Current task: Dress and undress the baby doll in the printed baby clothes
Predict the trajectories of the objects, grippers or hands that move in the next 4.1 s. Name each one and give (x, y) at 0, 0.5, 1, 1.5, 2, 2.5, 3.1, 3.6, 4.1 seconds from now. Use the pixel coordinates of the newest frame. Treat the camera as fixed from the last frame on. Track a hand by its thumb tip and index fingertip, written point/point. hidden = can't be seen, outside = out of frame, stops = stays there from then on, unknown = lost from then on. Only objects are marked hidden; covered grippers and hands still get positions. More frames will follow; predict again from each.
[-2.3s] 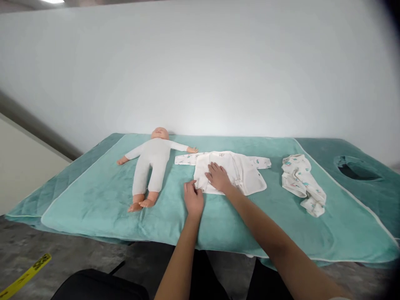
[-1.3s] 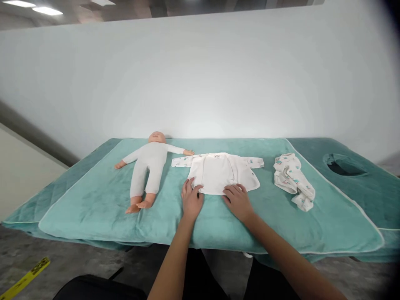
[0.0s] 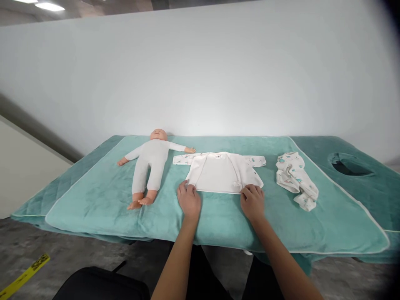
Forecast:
baby doll with white cloth body: (154, 153) (154, 153) (154, 153) (154, 153) (154, 153) (153, 156) (164, 157) (230, 163) (229, 164)
left hand: (191, 190)/(196, 189) (193, 193)/(200, 191) (192, 191)/(197, 190) (192, 190)/(196, 187) (177, 189)/(180, 190) (143, 158)/(148, 161) (157, 160)/(160, 158) (225, 170)/(221, 166) (204, 153)/(203, 151)
right hand: (244, 192)/(240, 195) (247, 196)/(241, 199) (211, 164)/(211, 160) (209, 161)/(208, 157) (202, 169)/(200, 166) (165, 145)/(159, 149) (177, 148)/(172, 151) (240, 152)/(233, 161) (240, 157)/(235, 152)

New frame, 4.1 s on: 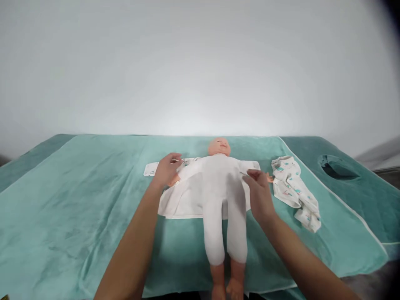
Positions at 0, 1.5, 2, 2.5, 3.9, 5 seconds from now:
baby doll with white cloth body: (222, 181) (217, 187) (222, 179) (218, 178) (197, 173) (200, 174)
white printed baby shirt: (189, 193) (188, 185) (187, 182) (181, 181) (174, 183) (184, 171)
left hand: (188, 163)/(186, 161) (188, 157)/(189, 159) (194, 154)/(195, 155) (187, 152)/(189, 151) (182, 158)/(180, 160) (186, 194)/(182, 191)
right hand: (237, 172)/(229, 164) (206, 161)/(203, 162) (239, 168)/(240, 174) (222, 179)/(233, 168) (209, 168)/(206, 162) (209, 170)/(206, 164)

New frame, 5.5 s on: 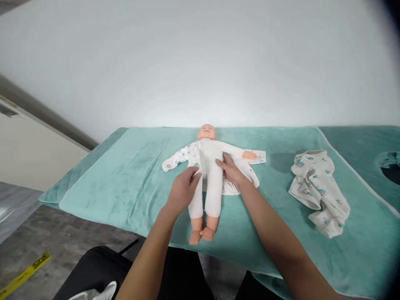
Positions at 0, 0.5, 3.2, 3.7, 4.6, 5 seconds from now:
baby doll with white cloth body: (209, 160) (212, 160) (192, 153) (206, 165) (201, 172) (201, 172)
white printed baby shirt: (194, 158) (200, 167) hidden (238, 160) (203, 171) (174, 179)
left hand: (202, 176)/(203, 173) (194, 187)/(193, 178) (218, 147)/(222, 147) (224, 144)/(226, 144) (193, 155)/(191, 152) unknown

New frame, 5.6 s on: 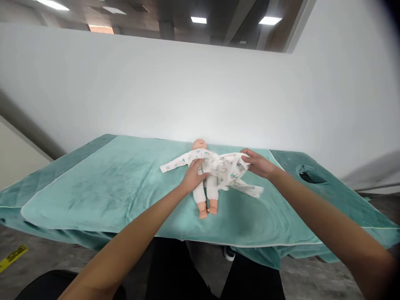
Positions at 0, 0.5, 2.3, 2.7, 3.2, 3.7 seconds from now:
white printed baby pants: (231, 172) (214, 185) (232, 189) (227, 194) (209, 229) (211, 219)
left hand: (209, 173)/(207, 160) (202, 149)/(203, 157) (231, 174)/(230, 170) (227, 190)/(227, 176) (217, 212)/(218, 211) (213, 204)/(213, 201)
right hand: (240, 157)/(239, 157) (220, 158)/(217, 159) (236, 173)/(230, 179) (238, 165)/(228, 171) (219, 217)/(210, 220) (219, 202)/(216, 206)

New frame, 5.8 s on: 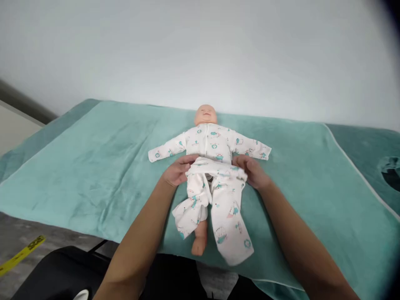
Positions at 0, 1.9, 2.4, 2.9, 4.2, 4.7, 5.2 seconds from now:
white printed baby shirt: (209, 143) (209, 143) (209, 143) (209, 143) (233, 149) (238, 146) (193, 146)
white printed baby pants: (215, 198) (208, 205) (212, 232) (210, 230) (204, 209) stops
left hand: (193, 168)/(199, 162) (196, 170)/(199, 170) (196, 247)/(193, 223) (193, 251)/(192, 236) (171, 150)/(165, 155) (176, 166)/(180, 162) unknown
right hand: (241, 159)/(243, 167) (208, 198)/(202, 185) (206, 210)/(203, 206) (204, 214)/(202, 208) (242, 148)/(237, 157) (237, 173)/(235, 169) (239, 179)/(239, 180)

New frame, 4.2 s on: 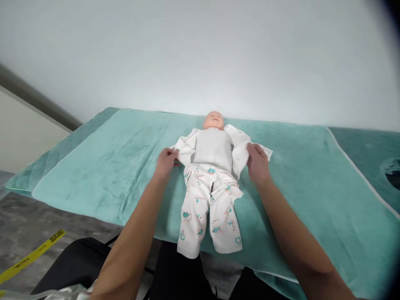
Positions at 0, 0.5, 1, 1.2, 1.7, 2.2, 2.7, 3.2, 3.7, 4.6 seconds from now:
white printed baby shirt: (236, 150) (241, 147) (199, 147) (184, 147) stops
white printed baby pants: (210, 203) (210, 203) (210, 203) (210, 202) (208, 210) (210, 196) (207, 188) (208, 186) (207, 189) (210, 189)
left hand: (182, 150)/(176, 154) (185, 165)/(189, 161) unknown
right hand: (244, 148)/(240, 157) (240, 171)/(238, 167) (242, 176)/(242, 177) (229, 185)/(231, 182) (233, 178)/(235, 179) (229, 149)/(233, 148) (224, 144)/(227, 146) (225, 139)/(229, 144) (225, 154)/(228, 155) (225, 147)/(232, 146)

